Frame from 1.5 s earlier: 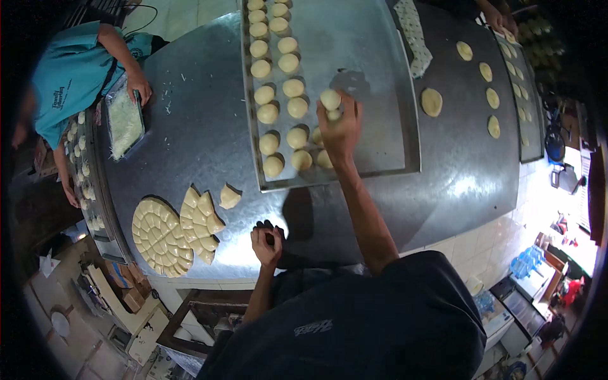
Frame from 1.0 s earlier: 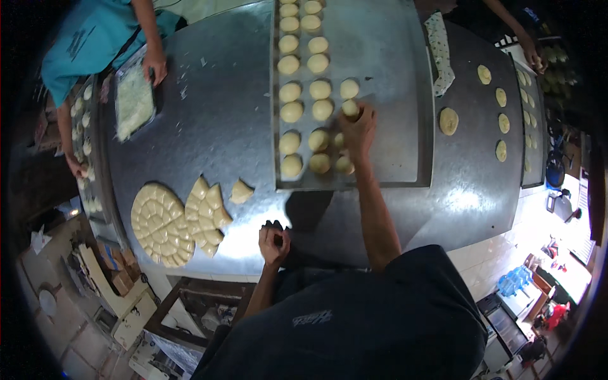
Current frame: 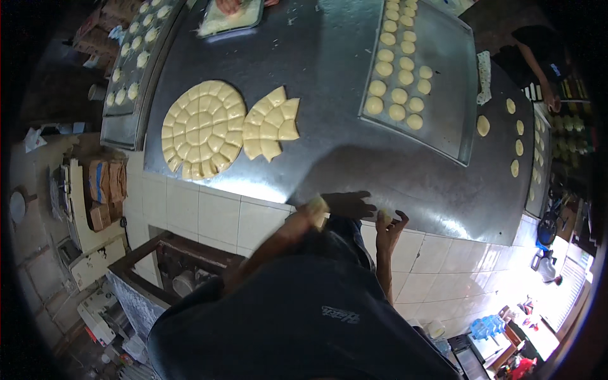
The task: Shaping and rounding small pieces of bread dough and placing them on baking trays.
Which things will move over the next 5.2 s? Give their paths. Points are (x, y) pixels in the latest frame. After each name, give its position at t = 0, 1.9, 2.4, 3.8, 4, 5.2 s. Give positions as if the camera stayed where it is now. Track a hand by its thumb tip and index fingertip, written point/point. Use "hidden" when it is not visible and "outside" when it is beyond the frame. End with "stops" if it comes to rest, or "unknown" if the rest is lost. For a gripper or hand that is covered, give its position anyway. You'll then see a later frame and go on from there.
small dough piece: (385, 218) (357, 187) (411, 131) (429, 62) stops
small dough piece: (317, 209) (345, 174) (410, 116) (429, 50) stops
small dough piece: (271, 150) (271, 150) (271, 150) (274, 145) (296, 214) (416, 184)
small dough piece: (253, 149) (253, 149) (253, 149) (257, 147) (285, 201) (310, 154)
left hand: (315, 209)/(322, 207) (344, 186)/(339, 163) (313, 172)/(311, 173) (255, 147)/(244, 151) (282, 198)/(285, 199) (324, 162)/(316, 157)
right hand: (380, 212)/(388, 212) (348, 193)/(369, 180) (398, 123)/(414, 116) (266, 147)/(280, 143) (302, 210)/(298, 213) (407, 182)/(414, 182)

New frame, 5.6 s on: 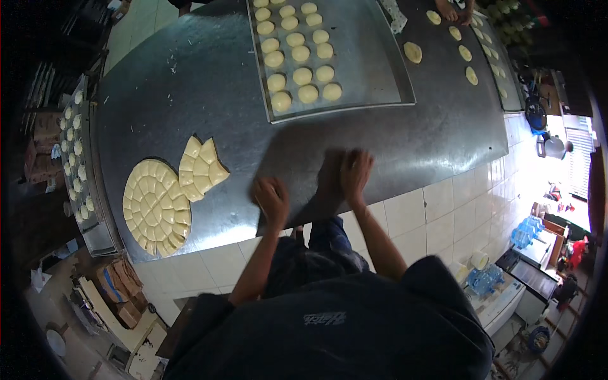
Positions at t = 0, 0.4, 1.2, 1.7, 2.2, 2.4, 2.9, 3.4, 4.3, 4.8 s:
small dough piece: (355, 163) (342, 183) (319, 184) (330, 31) (290, 0) outside stops
small dough piece: (268, 193) (270, 205) (302, 174) (323, 24) outside stops
small dough piece: (219, 175) (219, 175) (219, 175) (219, 175) (219, 175) (219, 175) (233, 180) (317, 218) (336, 181) (344, 159)
small dough piece: hidden hidden hidden hidden hidden (200, 192) (201, 194) (211, 174) (261, 213) (252, 181)
left hand: (274, 185)/(265, 185) (280, 195)/(271, 194) (304, 184)/(293, 164) (275, 182)/(273, 187) (278, 196)/(275, 198) (277, 187)/(273, 187) (214, 192)/(203, 198) (201, 172)/(203, 186) (273, 201)/(261, 202) (271, 181)/(261, 180)
right hand: (350, 158)/(356, 157) (344, 173)/(350, 171) (310, 191)/(325, 169) (317, 35)/(331, 25) (293, 5)/outside (270, 77)/(276, 70) (244, 186)/(253, 172) (326, 213)/(327, 202) (334, 177)/(340, 172) (338, 157)/(344, 156)

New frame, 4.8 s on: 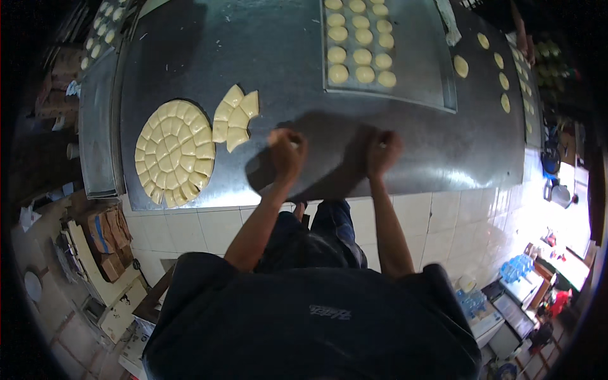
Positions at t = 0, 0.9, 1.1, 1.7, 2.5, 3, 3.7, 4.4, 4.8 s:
small dough piece: (383, 144) (342, 165) (340, 159) outside outside stops
small dough piece: (289, 144) (331, 150) (330, 146) outside outside stops
small dough piece: (237, 139) (237, 139) (237, 139) (237, 139) (237, 139) (235, 131) (368, 175) (362, 166) (369, 177)
small dough piece: (220, 132) (220, 132) (220, 132) (220, 132) (220, 132) (214, 138) (272, 189) (298, 168) (279, 172)
left hand: (305, 150)/(295, 147) (325, 163)/(317, 139) (310, 153)/(305, 142) (289, 164)/(288, 169) (301, 162)/(298, 165) (226, 144)/(216, 145) (285, 192)/(270, 185) (297, 160)/(290, 158) (289, 161)/(281, 158)
right hand: (374, 142)/(379, 142) (330, 172)/(348, 150) (325, 162)/(336, 143) outside (341, 39)/(350, 37) (235, 134)/(252, 121) (360, 174)/(371, 167) (362, 159)/(366, 156) (366, 166)/(372, 166)

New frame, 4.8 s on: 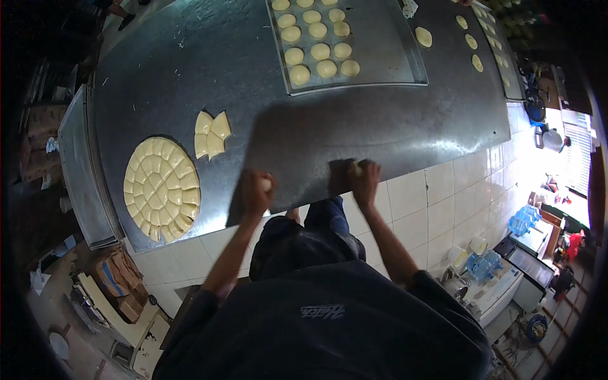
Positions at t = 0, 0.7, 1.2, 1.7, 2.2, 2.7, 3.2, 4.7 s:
small dough piece: (356, 170) (317, 168) (379, 71) (374, 67) stops
small dough piece: (265, 184) (302, 156) (375, 57) (368, 52) stops
small dough piece: (216, 145) (216, 145) (216, 145) (216, 145) (247, 142) (261, 145) (279, 149) (343, 164)
small dough piece: (201, 145) (201, 145) (201, 145) (201, 145) (213, 140) (225, 188) (171, 176) (235, 194)
small dough piece: (220, 125) (220, 125) (220, 125) (220, 125) (226, 152) (231, 175) (261, 149) (258, 102)
small dough piece: (203, 123) (203, 123) (203, 123) (203, 123) (203, 123) (211, 172) (187, 160) (245, 131)
left hand: (273, 170)/(265, 169) (301, 170)/(288, 148) (282, 161)/(276, 163) (270, 164)/(263, 165) (212, 133)/(192, 131) (233, 189)/(226, 186) (158, 185)/(164, 170) (251, 178)/(241, 178)
right hand: (351, 159)/(357, 158) (307, 171)/(321, 151) (363, 68)/(380, 57) (354, 71)/(370, 62) (253, 149)/(259, 134) (262, 182)/(264, 164) (272, 148)/(277, 144) (334, 160)/(335, 148)

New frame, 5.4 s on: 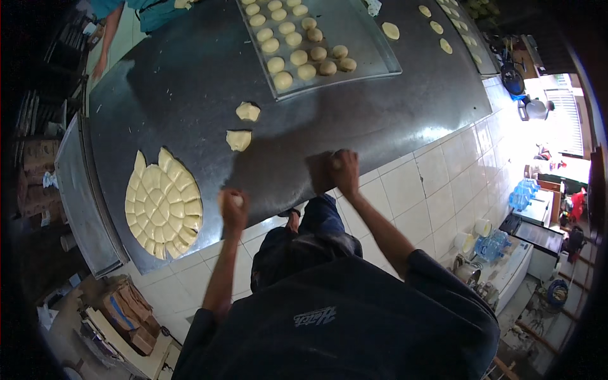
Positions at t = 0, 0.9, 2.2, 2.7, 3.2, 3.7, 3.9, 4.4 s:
small dough piece: (337, 162) (304, 168) (343, 33) stops
small dough piece: (236, 200) (266, 176) (336, 22) stops
small dough piece: (248, 112) (248, 112) (303, 168) (353, 166) (344, 143) (366, 169) (342, 159) (316, 171)
small dough piece: (238, 140) (238, 140) (274, 172) (235, 194) (243, 166) (239, 202) (260, 182) (291, 162)
left hand: (241, 185)/(234, 184) (271, 184)/(255, 170) (286, 169)/(271, 158) (252, 184)/(243, 184) (260, 161)/(249, 160) (248, 191)/(240, 191) (268, 179)/(258, 174) (298, 175)/(281, 156)
right hand: (333, 153)/(335, 146) (303, 176)/(314, 155) (302, 160)/(302, 153) (339, 154)/(340, 146) (347, 148)/(353, 139) (355, 157)/(362, 155) (334, 156)/(344, 147) (307, 178)/(317, 152)

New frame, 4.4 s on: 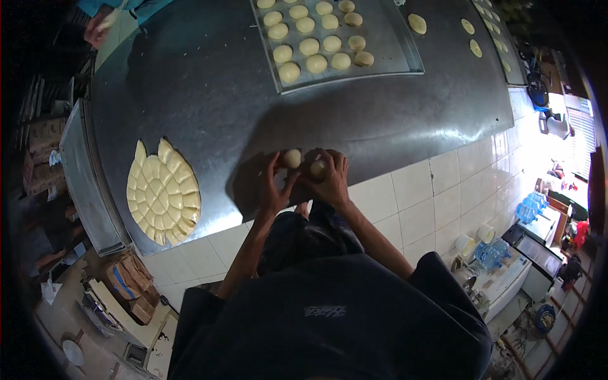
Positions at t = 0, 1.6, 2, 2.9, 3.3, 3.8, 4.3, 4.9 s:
small dough piece: (318, 168) (342, 2) outside stops
small dough piece: (292, 159) outside stops
small dough piece: (166, 149) (166, 149) (166, 149) (341, 97) (327, 140) (234, 116) (331, 152) (315, 170)
small dough piece: hidden hidden (178, 166) (184, 148) (181, 66) (184, 141) (222, 168) (250, 181)
pointed dough piece: hidden hidden hidden hidden hidden (209, 142) (247, 128) (247, 128)
left hand: (299, 172)/(281, 152) (277, 159)/(275, 161) (284, 156)/(279, 157) (196, 148)/(186, 142) (183, 58)/(186, 70) (164, 125)/(186, 126) (218, 153)/(216, 152) (249, 169)/(243, 170)
right hand: (308, 175)/(320, 149) outside (305, 1)/outside (354, 92)/(349, 84) (341, 133)/(347, 132) (241, 141)/(241, 118) (332, 147)/(346, 138) (316, 156)/(322, 152)

